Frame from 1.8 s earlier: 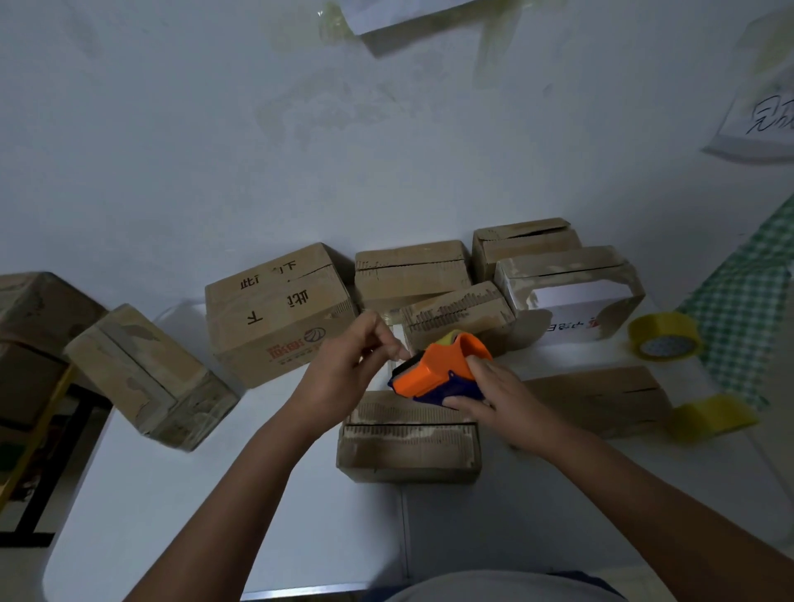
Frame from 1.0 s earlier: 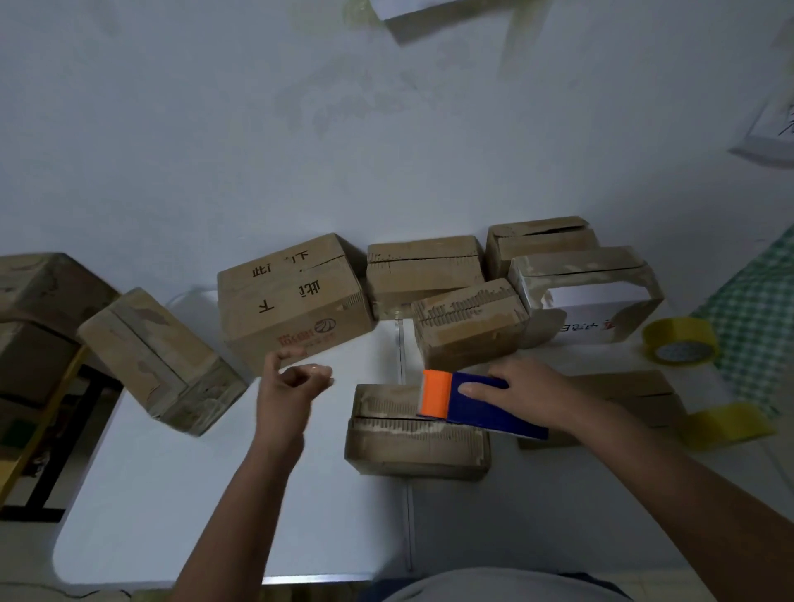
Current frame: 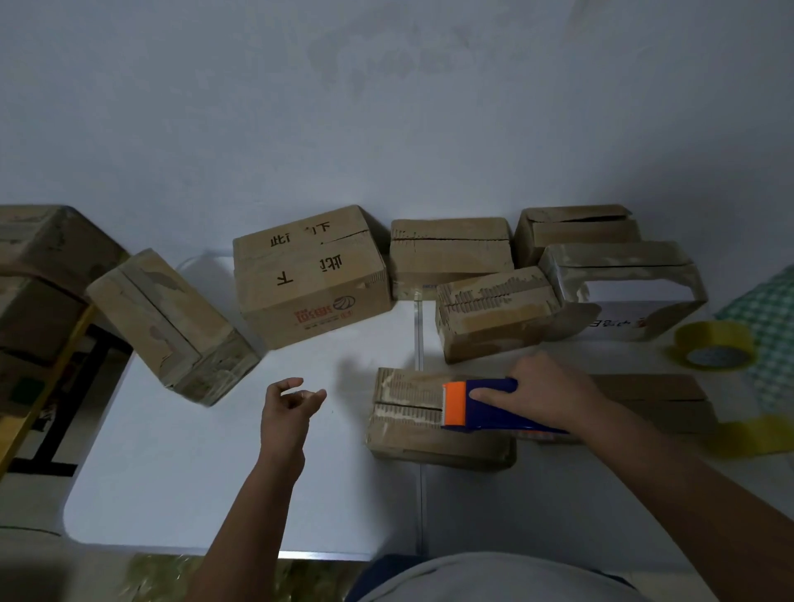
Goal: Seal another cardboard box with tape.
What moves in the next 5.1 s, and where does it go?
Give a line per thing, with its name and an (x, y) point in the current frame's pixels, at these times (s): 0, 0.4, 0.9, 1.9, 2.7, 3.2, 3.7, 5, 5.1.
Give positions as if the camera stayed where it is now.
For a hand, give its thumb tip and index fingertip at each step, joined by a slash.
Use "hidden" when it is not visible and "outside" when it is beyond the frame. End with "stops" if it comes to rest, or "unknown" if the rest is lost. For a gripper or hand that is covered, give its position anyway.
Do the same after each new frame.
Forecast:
small cardboard box: (438, 420) (438, 420) (438, 418) (439, 413) (398, 396) (399, 396) (399, 392) (400, 387) (401, 381)
orange and blue tape dispenser: (496, 408) (490, 408) (488, 409) (491, 409) (492, 417) (538, 435) (532, 446) (508, 438) (515, 446)
left hand: (324, 394)/(305, 383) (333, 404)/(315, 396) (376, 425)/(373, 418) (418, 386)/(410, 350) (423, 388)/(416, 346) (417, 384)/(412, 346) (467, 406)/(435, 372) (466, 408)/(445, 365) (460, 410)/(446, 373)
right hand: (469, 388)/(511, 398) (460, 388)/(502, 391) (458, 387)/(502, 389) (460, 388)/(503, 390) (470, 394)/(513, 410) (517, 413)/(563, 435) (522, 426)/(543, 440) (484, 402)/(510, 413) (495, 410)/(521, 417)

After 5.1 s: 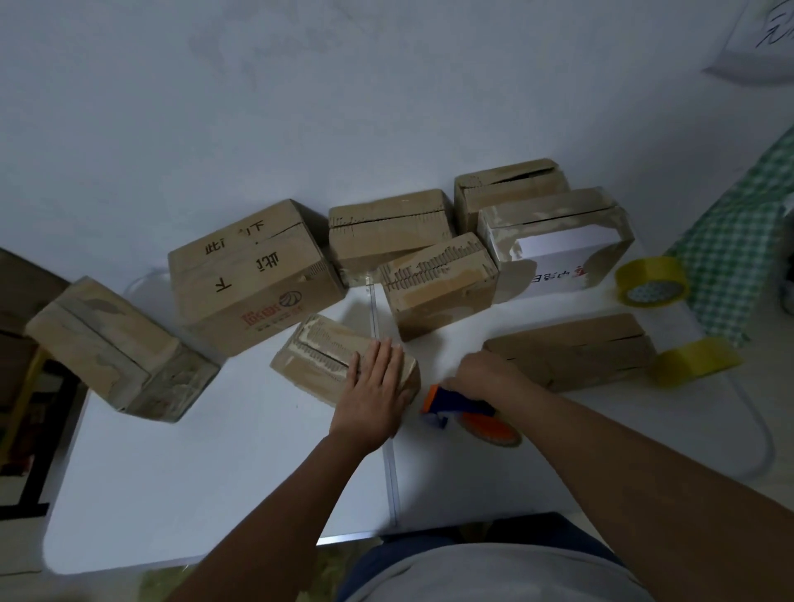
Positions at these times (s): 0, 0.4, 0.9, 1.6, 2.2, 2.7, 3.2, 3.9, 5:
small cardboard box: (344, 366) (330, 360) (341, 351) stops
orange and blue tape dispenser: (466, 410) (461, 405) (442, 385) (417, 379) (420, 382) (406, 385) (436, 376) (427, 371) (400, 405)
left hand: (407, 384)/(393, 351) (369, 420)/(362, 361) (362, 413)/(363, 356) (358, 345)/(384, 358) (360, 362)/(377, 365) (338, 379)/(354, 380) (285, 410)/(289, 407) (288, 404)/(291, 403) (256, 393)/(269, 395)
right hand: (443, 379)/(471, 381) (447, 376)/(478, 401) (441, 364)/(465, 393) (424, 363)/(439, 376) (420, 362)/(439, 375) (397, 369)/(424, 371) (415, 360)/(451, 364) (403, 358)/(437, 358) (382, 386)/(417, 393)

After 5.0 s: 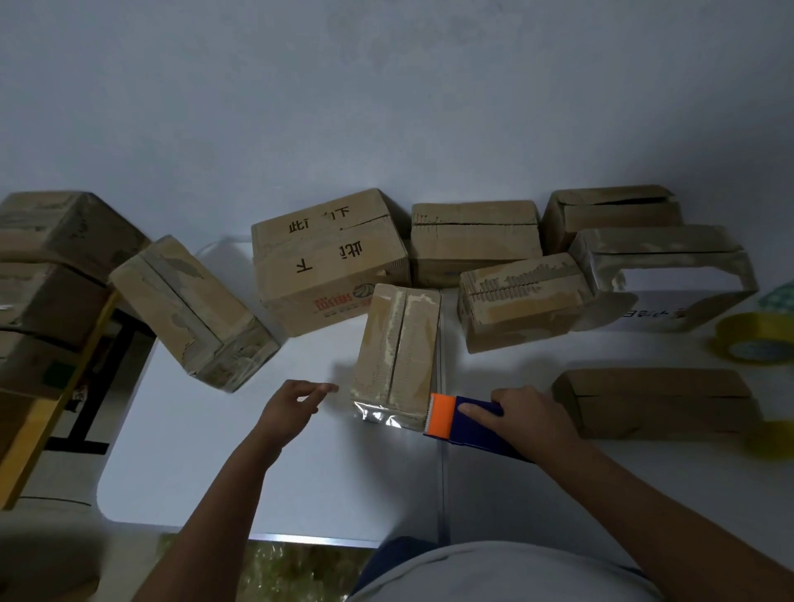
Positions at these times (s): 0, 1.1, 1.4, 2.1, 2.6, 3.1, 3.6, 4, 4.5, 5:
orange and blue tape dispenser: (476, 425) (523, 432) (516, 420) (490, 412) (495, 380) stops
left hand: (326, 382)/(337, 386) (421, 384)/(426, 348) (434, 390)/(431, 379) (438, 390)/(435, 393) (440, 402)/(440, 400) (418, 382)/(425, 363) (431, 422)/(417, 374) (430, 433)/(423, 367) (421, 433)/(417, 371) (431, 417)/(423, 366)
right hand: (462, 402)/(493, 414) (507, 408)/(546, 423) (500, 398)/(536, 410) (479, 380)/(505, 394) (496, 393)/(496, 398) (472, 415)/(462, 426) (475, 415)/(466, 425) (472, 404)/(464, 422) (474, 364)/(472, 384) (477, 374)/(472, 395)

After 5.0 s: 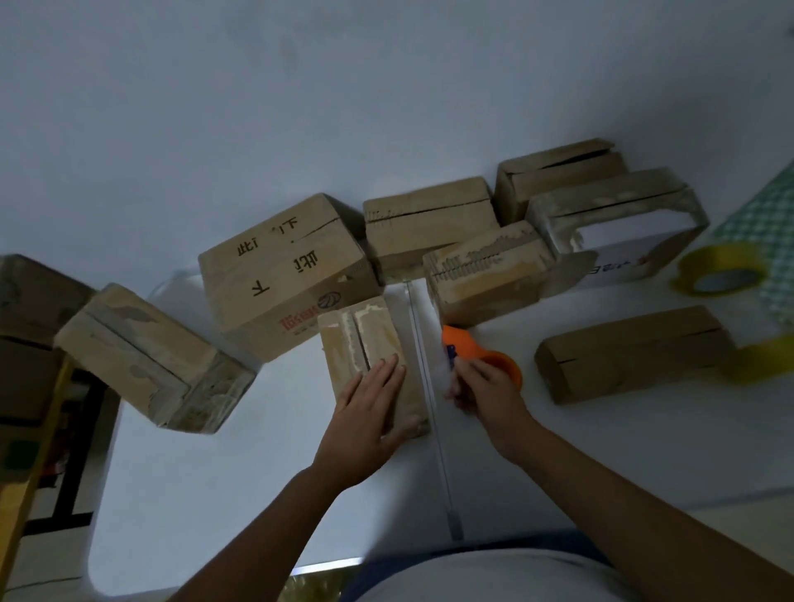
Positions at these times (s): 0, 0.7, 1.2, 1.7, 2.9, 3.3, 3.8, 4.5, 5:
left hand: (417, 416)/(401, 365) (412, 402)/(417, 404) (408, 404)/(409, 410) (411, 408)/(388, 392) (419, 416)/(411, 373) (417, 428)/(409, 373) (421, 430)/(412, 371) (308, 445)/(343, 447) (333, 440)/(342, 445)
right hand: (455, 362)/(454, 385) (449, 381)/(448, 405) (442, 400)/(448, 422) (439, 404)/(441, 423) (427, 396)/(430, 406) (435, 401)/(433, 408) (411, 423)/(419, 393) (359, 440)/(353, 386) (362, 443)/(356, 388)

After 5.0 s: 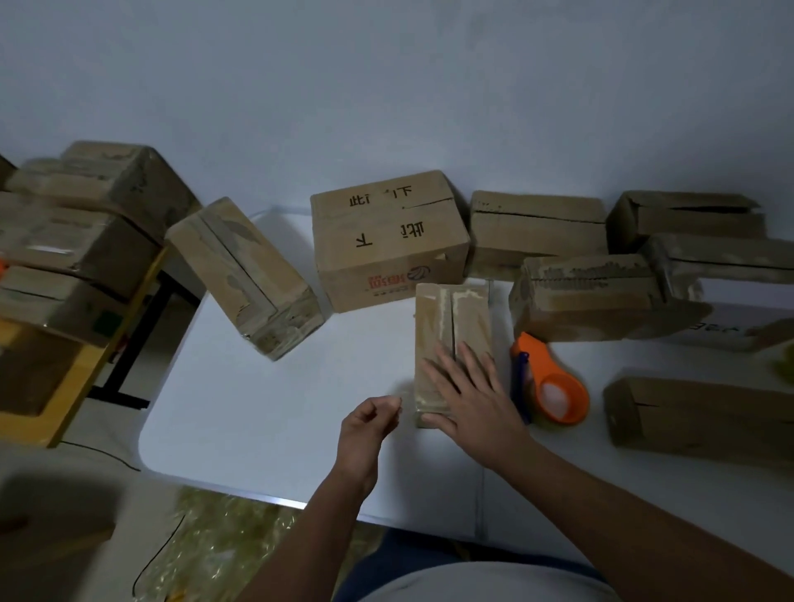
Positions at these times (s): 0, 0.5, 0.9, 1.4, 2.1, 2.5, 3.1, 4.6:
small cardboard box: (455, 353) (458, 350) (459, 350) (459, 349) (428, 350) (412, 376) (429, 367) (433, 334)
orange and blue tape dispenser: (548, 382) (548, 382) (548, 382) (548, 382) (548, 382) (548, 382) (547, 378) (563, 392)
left hand: (397, 403)/(402, 410) (410, 387)/(403, 377) (392, 388)/(400, 391) (430, 406)/(430, 374) (445, 395)/(423, 328) (429, 417)/(412, 352) (454, 390)/(458, 341) (515, 355)/(525, 367)
right hand: (425, 415)/(430, 362) (427, 408)/(433, 360) (429, 406)/(435, 359) (443, 418)/(435, 355) (482, 356)/(483, 326) (469, 356)/(470, 345) (536, 395)/(543, 405) (586, 373)/(588, 384)

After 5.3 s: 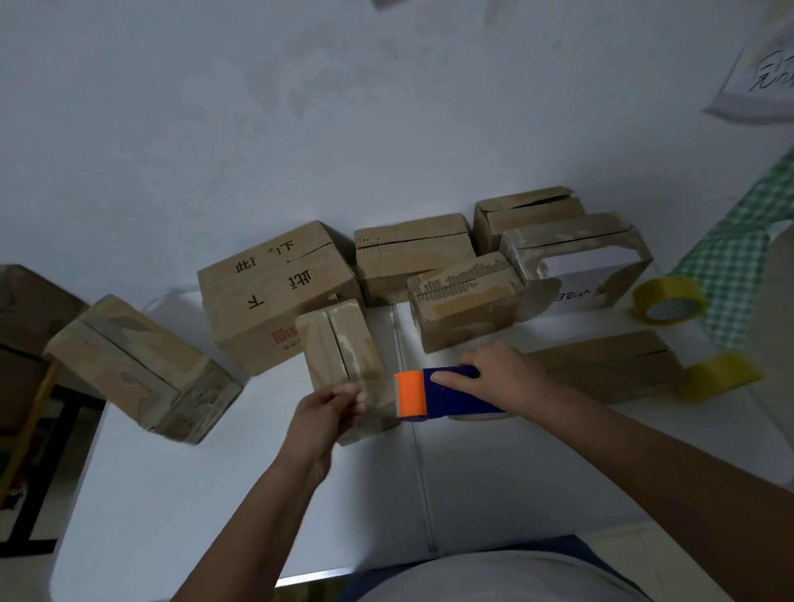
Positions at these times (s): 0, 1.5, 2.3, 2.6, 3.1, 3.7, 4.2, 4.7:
small cardboard box: (346, 369) (346, 369) (346, 369) (334, 374) (335, 373) (337, 372) (337, 373) (326, 379)
orange and blue tape dispenser: (448, 393) (421, 410) (417, 412) (417, 412) (430, 409) (456, 405) (453, 403) (438, 401)
left hand: (352, 392)/(362, 393) (308, 412)/(287, 420) (267, 421)/(273, 427) (328, 387)/(329, 353) (364, 400)/(368, 368) (365, 401)/(370, 368) (378, 401)/(379, 399) (376, 400)/(374, 396)
right hand: (434, 371)/(458, 376) (403, 394)/(435, 389) (401, 395)/(433, 391) (399, 394)/(434, 394) (418, 392)/(450, 393) (445, 388)/(476, 394) (439, 389)/(474, 388) (416, 384)/(450, 380)

